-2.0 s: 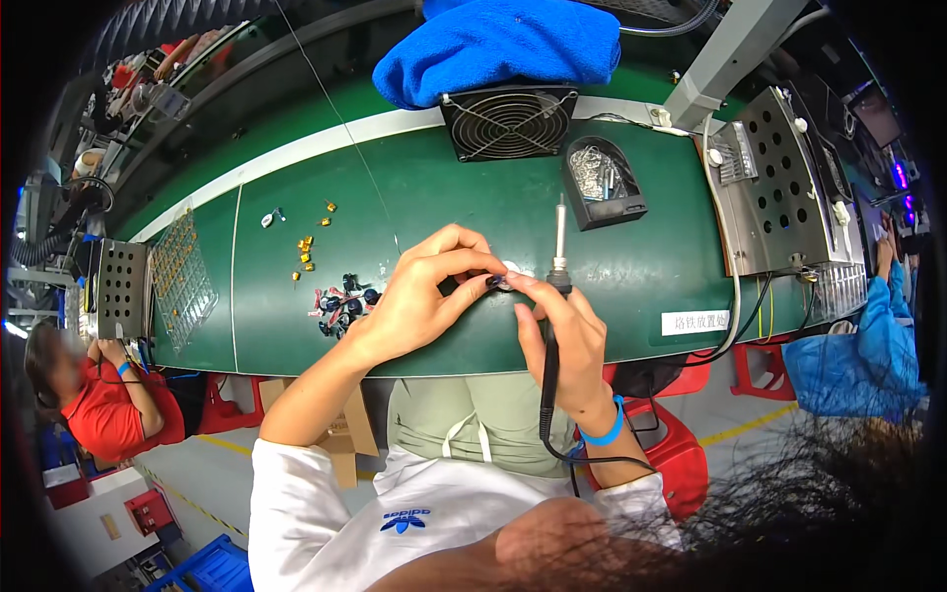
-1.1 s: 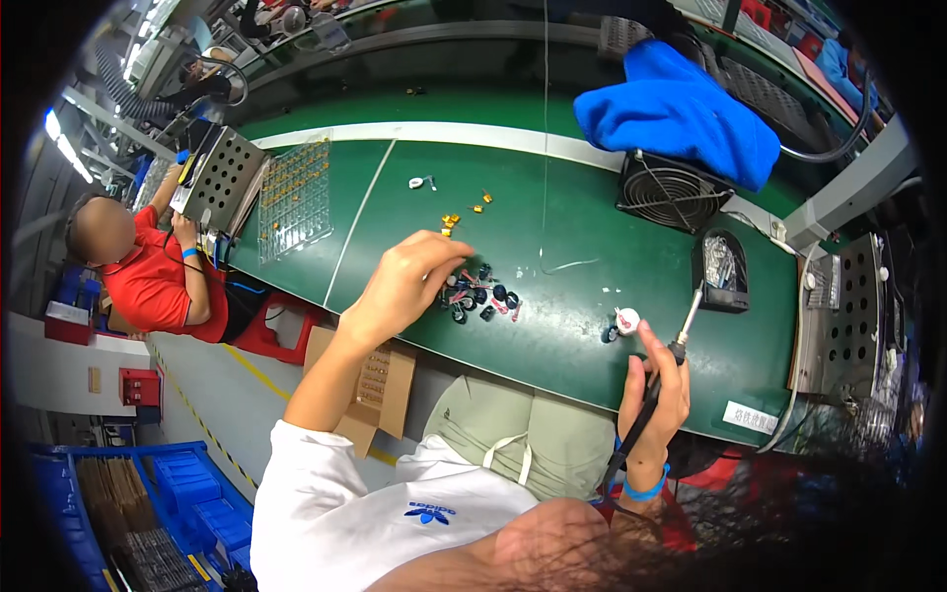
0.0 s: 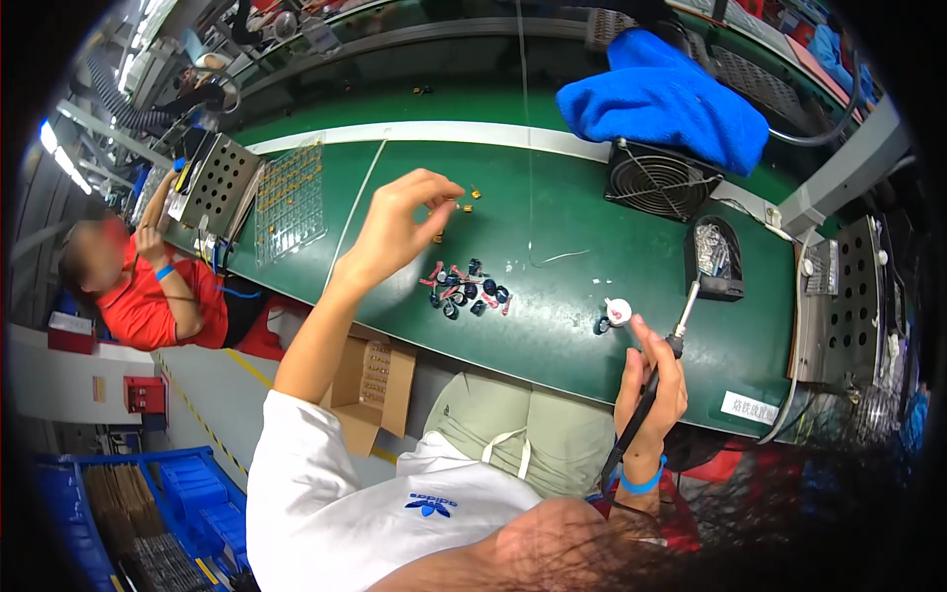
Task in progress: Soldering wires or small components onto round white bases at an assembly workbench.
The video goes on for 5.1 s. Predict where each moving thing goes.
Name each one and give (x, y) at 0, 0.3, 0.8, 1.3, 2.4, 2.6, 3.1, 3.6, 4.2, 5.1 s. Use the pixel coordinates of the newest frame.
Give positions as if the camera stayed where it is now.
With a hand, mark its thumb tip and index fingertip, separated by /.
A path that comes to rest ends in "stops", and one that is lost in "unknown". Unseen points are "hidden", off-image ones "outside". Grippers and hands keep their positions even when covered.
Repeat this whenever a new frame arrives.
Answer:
soldering iron: (663, 370) (671, 374) (666, 404) (643, 397) (648, 398) (647, 397) (642, 397) (656, 395) (688, 347) (669, 363)
black earbud part with red wires: (602, 324) (602, 324) (602, 324) (602, 324) (602, 324) (602, 324) (602, 324) (604, 318) (571, 235) (499, 102)
small yellow battery: (453, 201) (508, 233) (607, 299) (610, 307) (614, 313) (612, 313) (611, 313) (613, 310) hidden hidden
left hand: (448, 209)/(459, 193) (560, 269)/(576, 263) (596, 302)/(606, 296) (599, 309)/(611, 302) (597, 317)/(609, 309) (595, 317)/(606, 308) (596, 317)/(606, 310) (594, 314)/(607, 307) (481, 151)/(480, 142) (492, 304)/(501, 290)
right hand: (636, 351)/(654, 331) (648, 372)/(673, 339) (651, 410)/(675, 377) (625, 396)/(649, 372) (631, 401)/(654, 376) (628, 400)/(653, 374) (624, 399)/(649, 372) (637, 398)/(662, 368) (659, 348)/(694, 312) (644, 360)/(664, 329)

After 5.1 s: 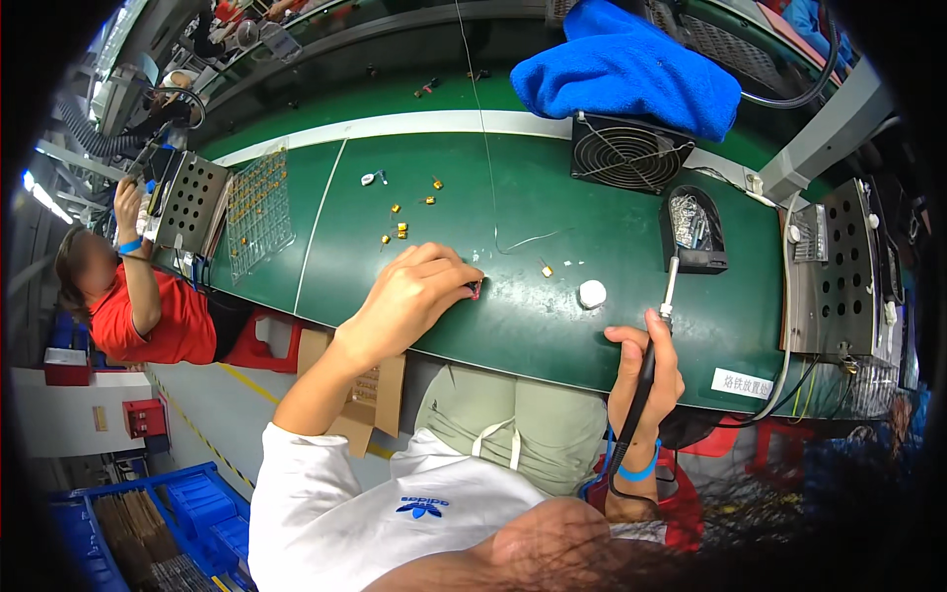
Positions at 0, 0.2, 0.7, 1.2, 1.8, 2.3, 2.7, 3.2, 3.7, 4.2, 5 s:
soldering iron: (656, 343) (658, 347) (655, 345) (618, 345) (615, 343) (616, 336) (619, 334) (645, 344) (665, 386) (626, 381) (632, 382)
black earbud part with red wires: (473, 287) (483, 274) (582, 284) (579, 302) (586, 292) (581, 301) (578, 308) (573, 296) (573, 296) hidden hidden
small yellow battery: (546, 271) (546, 271) (546, 271) (546, 271) (546, 271) (546, 271) (546, 271) (549, 276) (587, 263) (590, 287) (590, 288)
left hand: (467, 294)/(475, 278) (477, 286)/(485, 267) (568, 285)/(581, 262) (566, 297)/(583, 281) (577, 290)/(598, 271) (569, 305)/(601, 293) (540, 332)/(561, 325) (513, 293)/(542, 277) (568, 267)/(585, 260) (577, 293)/(589, 284) (578, 294)/(591, 283)
right hand: (628, 341)/(647, 308) (632, 341)/(653, 309) (627, 336)/(649, 306) (591, 339)/(600, 322) (590, 333)/(594, 319) (594, 341)/(592, 315) (588, 328)/(599, 319) (606, 333)/(624, 329) (647, 409)/(675, 348) (614, 378)/(638, 356) (619, 382)/(642, 357)

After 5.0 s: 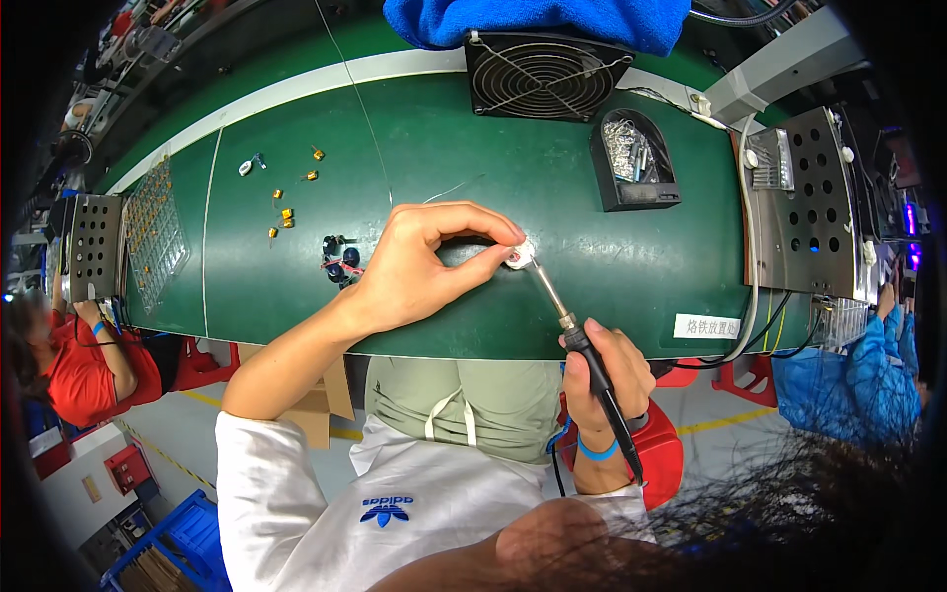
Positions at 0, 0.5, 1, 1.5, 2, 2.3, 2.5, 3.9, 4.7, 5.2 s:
soldering iron: (582, 348) (572, 346) (571, 344) (651, 271) (606, 295) (599, 304) (595, 300) (585, 301) (626, 339) (582, 343)
black earbud part with red wires: hidden hidden hidden (480, 303) (276, 17) (276, 17) (276, 17) (276, 17) hidden hidden
black earbud part with red wires: hidden hidden hidden hidden (333, 243) (351, 238) (381, 208) (499, 273) stops
small yellow battery: (311, 175) (311, 175) (311, 175) (311, 175) (311, 175) (311, 175) (311, 175) (305, 178) (500, 226) (509, 251)
right hand: (566, 350)/(589, 317) (557, 350)/(582, 317) (557, 348)/(581, 314) (628, 263)/(652, 219) (571, 300)/(603, 254) (565, 311)/(594, 261) (563, 309)/(592, 259) (540, 291)/(547, 279) (583, 339)/(614, 305) (567, 351)/(589, 311)

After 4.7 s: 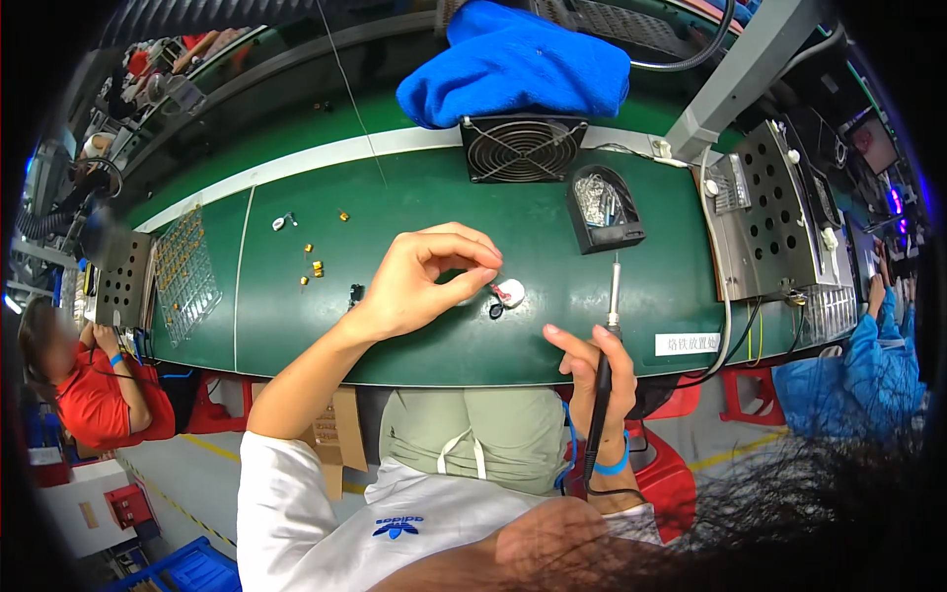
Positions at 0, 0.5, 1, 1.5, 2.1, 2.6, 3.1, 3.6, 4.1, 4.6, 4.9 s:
soldering iron: (608, 355) (571, 365) (565, 363) (571, 363) (567, 365) (589, 344) (588, 346) (612, 334) (600, 313) (587, 328) (582, 328)
small yellow battery: (496, 271) (505, 293) (503, 292) (505, 292) (505, 293) (504, 293) (503, 292) (502, 291) hidden hidden hidden
left hand: (486, 276)/(498, 267) (496, 294)/(502, 285) stops
right hand: (572, 360)/(595, 327) (559, 372)/(576, 338) (554, 368)/(568, 338) (558, 371)/(572, 337) (557, 371)/(571, 340) (578, 353)/(587, 323) (575, 356)/(584, 326) (601, 340)/(617, 304) (574, 323)/(598, 281) (555, 339)/(586, 292) (552, 341)/(581, 295)

